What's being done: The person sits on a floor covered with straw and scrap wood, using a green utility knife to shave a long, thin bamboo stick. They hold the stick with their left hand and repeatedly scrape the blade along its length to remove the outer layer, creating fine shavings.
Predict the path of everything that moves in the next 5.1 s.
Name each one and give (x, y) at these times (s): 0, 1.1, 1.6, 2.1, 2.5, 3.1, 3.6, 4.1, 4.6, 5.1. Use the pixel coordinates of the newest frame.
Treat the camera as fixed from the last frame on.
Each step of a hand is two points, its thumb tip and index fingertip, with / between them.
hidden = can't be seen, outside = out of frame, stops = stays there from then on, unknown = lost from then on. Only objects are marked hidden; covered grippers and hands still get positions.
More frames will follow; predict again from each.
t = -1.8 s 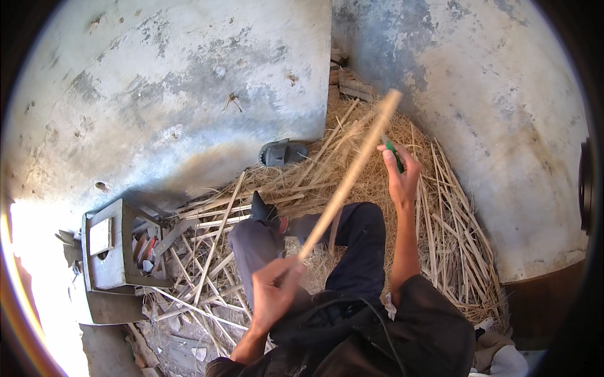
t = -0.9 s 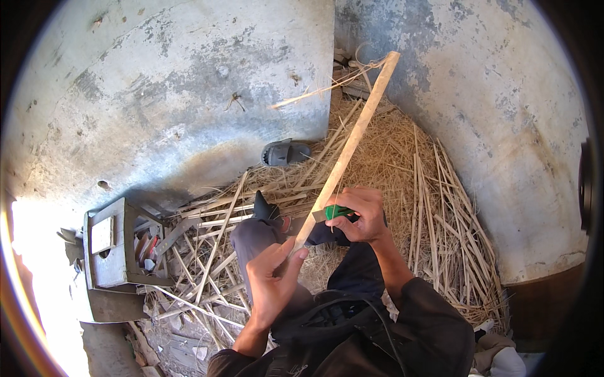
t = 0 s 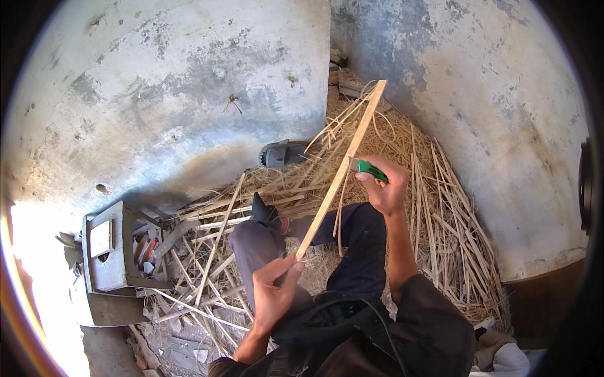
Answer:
green utility knife: (369, 170) (390, 132) (372, 154) (370, 182) (324, 211) (321, 215) (337, 197) (325, 204) stops
thin bamboo stick: (329, 198) (308, 222) (303, 198) (306, 187) (316, 183) (315, 181) (317, 188) (309, 194) (316, 190) (314, 196)
left hand: (302, 265)/(299, 255) (284, 277)/(292, 276) (277, 252)/(294, 256) (286, 245)/(292, 239) (292, 242)/(301, 234) (293, 238)/(297, 226) (295, 245)/(299, 233) (288, 250)/(292, 237) (293, 252)/(293, 233) (291, 253)/(294, 239)
right hand: (356, 171)/(361, 160) (389, 135)/(388, 138) (372, 154)/(367, 152) (365, 187)/(363, 174) (313, 222)/(318, 202) (310, 224)/(316, 202) (325, 204)/(332, 188) (316, 211)/(320, 197) (317, 213)/(324, 195) (319, 210)/(326, 194)

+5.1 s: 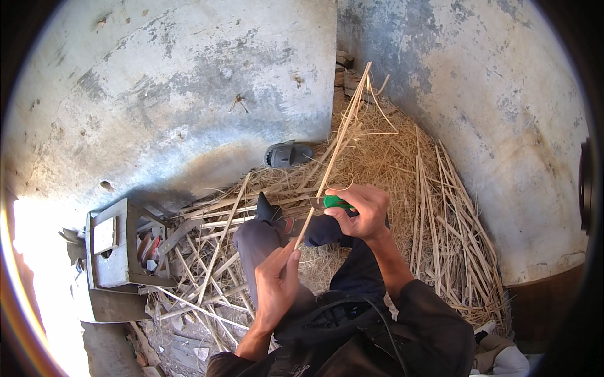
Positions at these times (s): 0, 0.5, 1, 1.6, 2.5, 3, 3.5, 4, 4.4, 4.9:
green utility knife: (333, 202) (346, 179) (346, 171) (400, 139) (383, 186) (369, 180) (365, 186) (335, 215) (340, 206) (368, 196)
thin bamboo stick: (319, 195) (314, 206) (308, 218) (328, 248) (312, 196) (332, 200) (333, 192) (327, 188) (324, 189) (293, 238)
left hand: (296, 252)/(298, 238) (291, 259)/(295, 247) (289, 268)/(291, 256) (295, 289)/(299, 281) (290, 246)/(304, 249) (303, 245)/(313, 242) (309, 236)/(309, 228) (307, 233)/(307, 222) (304, 238)/(302, 229) (294, 248)/(293, 237)
right hand: (324, 209)/(331, 194) (336, 181)/(342, 172) (338, 172)/(344, 162) (400, 128)/(393, 135) (367, 178)/(365, 165) (341, 182)/(333, 179) (348, 187)/(341, 179) (324, 223)/(328, 204) (330, 209)/(333, 192) (356, 196)/(359, 179)

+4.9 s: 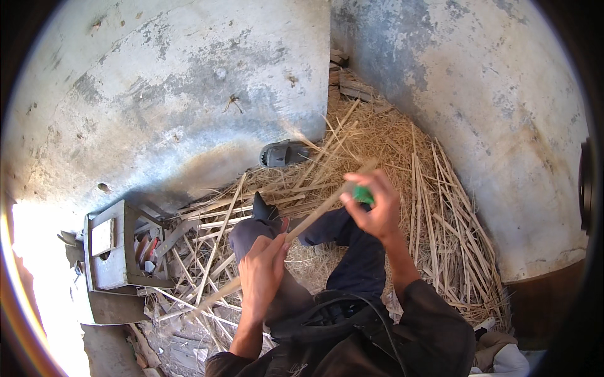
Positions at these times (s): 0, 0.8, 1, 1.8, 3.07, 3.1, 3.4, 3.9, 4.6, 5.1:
green utility knife: (361, 194) (446, 215) (448, 234) (387, 172) (296, 205) (295, 205) (294, 191) (338, 120) (437, 163) (410, 177)
thin bamboo stick: (287, 238) (423, 175) (441, 214) hidden hidden hidden hidden hidden hidden hidden
wide bamboo strip with a node: hidden hidden hidden (253, 207) (255, 191) (254, 192) (246, 192) (250, 159) (129, 376) (211, 275)
left hand: (288, 247)/(287, 237) (328, 270)/(339, 264) (336, 300)/(351, 304) (342, 318)/(359, 314) (315, 287)/(337, 292) (315, 288)/(337, 292) (319, 293)/(340, 296) (336, 305)/(351, 303) (260, 253)/(244, 226) (184, 264)/(181, 247)
right hand: (349, 194)/(351, 177) (441, 215)/(445, 216) (443, 234)/(447, 235) (379, 175)/(382, 173) (302, 207)/(301, 202) (302, 207)/(301, 202) (301, 190)/(300, 190) (349, 124)/(347, 122) (417, 168)/(422, 153) (397, 170)/(397, 156)

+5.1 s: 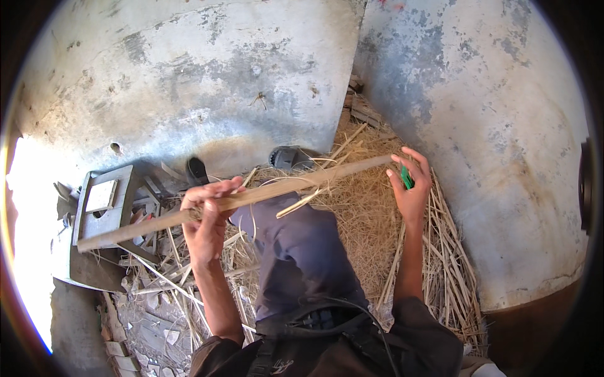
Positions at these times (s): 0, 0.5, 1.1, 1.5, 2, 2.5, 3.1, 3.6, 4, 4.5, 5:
green utility knife: (406, 176) (361, 187) (438, 208) (437, 229) (399, 197) (443, 177) (414, 144) (347, 161) (353, 163) (359, 162) (407, 129)
wide bamboo strip with a node: (247, 197) (263, 203) (257, 199) (245, 191) (267, 173) (434, 93) (347, 134) (355, 121) (364, 133) stops
left hand: (209, 202)/(212, 186) (252, 205)/(257, 192) (237, 191)/(240, 171) (204, 188)/(208, 170) (247, 155)/(259, 140) (359, 178)/(363, 183) (311, 161)/(297, 167) (326, 153)/(325, 160) (333, 158)/(335, 171) (336, 155)/(334, 174) (335, 157)/(331, 175)
right hand: (396, 170)/(397, 157) (349, 178)/(336, 175) (446, 193)/(437, 187) (445, 212)/(438, 210) (393, 189)/(385, 176) (449, 163)/(435, 159) (423, 132)/(409, 125) (334, 165)/(340, 154) (341, 166)/(348, 154) (350, 163)/(359, 148) (391, 127)/(397, 120)

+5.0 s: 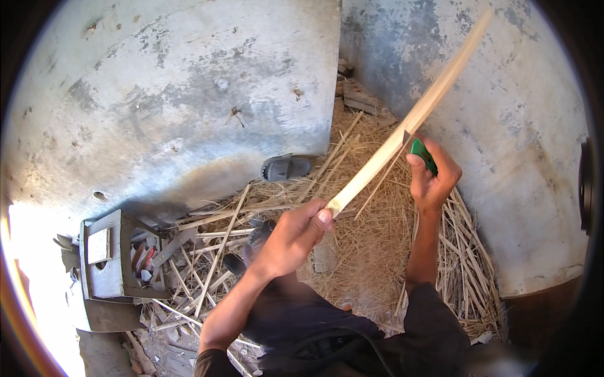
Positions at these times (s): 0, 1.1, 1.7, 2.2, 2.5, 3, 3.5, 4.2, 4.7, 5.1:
green utility knife: (422, 154) (443, 130) (365, 201) (325, 222) (325, 227) (327, 222) (328, 221) (361, 180) (350, 207) (350, 198)
wide bamboo strip with a node: (370, 171) (300, 221) (329, 170) (308, 178) (311, 181) (313, 186) (312, 187) (330, 197) (322, 224) (314, 236)
left hand: (328, 210)/(325, 229) (246, 268)/(245, 277) (314, 222)/(323, 227) (288, 235)/(309, 243) (289, 237)/(310, 251) (294, 237)/(311, 252) (293, 240)/(308, 257) (309, 254)/(312, 259) (299, 284)/(297, 287) (294, 295)/(291, 295)
right hand: (401, 154)/(407, 139) (439, 131)/(431, 128) (358, 208)/(355, 190) (314, 232)/(314, 212) (312, 240)/(313, 218) (314, 237)/(320, 214) (315, 235)/(321, 211) (353, 186)/(350, 172) (344, 212)/(342, 197) (345, 202)/(343, 191)

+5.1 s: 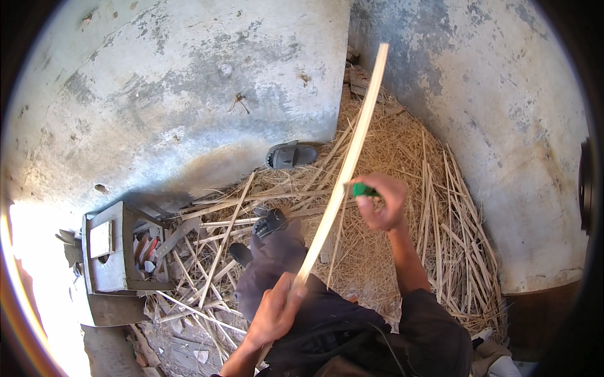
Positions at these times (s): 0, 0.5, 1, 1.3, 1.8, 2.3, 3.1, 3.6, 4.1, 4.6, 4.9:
green utility knife: (361, 189) (395, 133) (407, 93) (405, 104) (354, 213) (328, 237) (331, 231) (336, 226) (355, 206) (356, 207) (351, 211)
wide bamboo strip with a node: (324, 229) (328, 240) (333, 239) (324, 231) (307, 192) (317, 193) (319, 193) (321, 197) (327, 214) stops
left hand: (302, 290)/(298, 290) (303, 297)/(299, 301) (306, 300)/(300, 299) (301, 289)/(300, 290) (307, 246)/(306, 241) (300, 242)/(311, 249) (299, 243)/(309, 254) (301, 243)/(309, 257) (303, 253)/(308, 269) (313, 256)/(319, 249) (316, 252)/(323, 241)
right hand: (356, 194)/(355, 181) (389, 135)/(385, 127) (407, 95)/(400, 91) (405, 103)/(403, 103) (344, 216)/(341, 201) (320, 243)/(319, 229) (323, 237)/(325, 224) (328, 232)/(330, 219) (345, 214)/(346, 202) (348, 213)/(348, 198) (343, 216)/(345, 204)

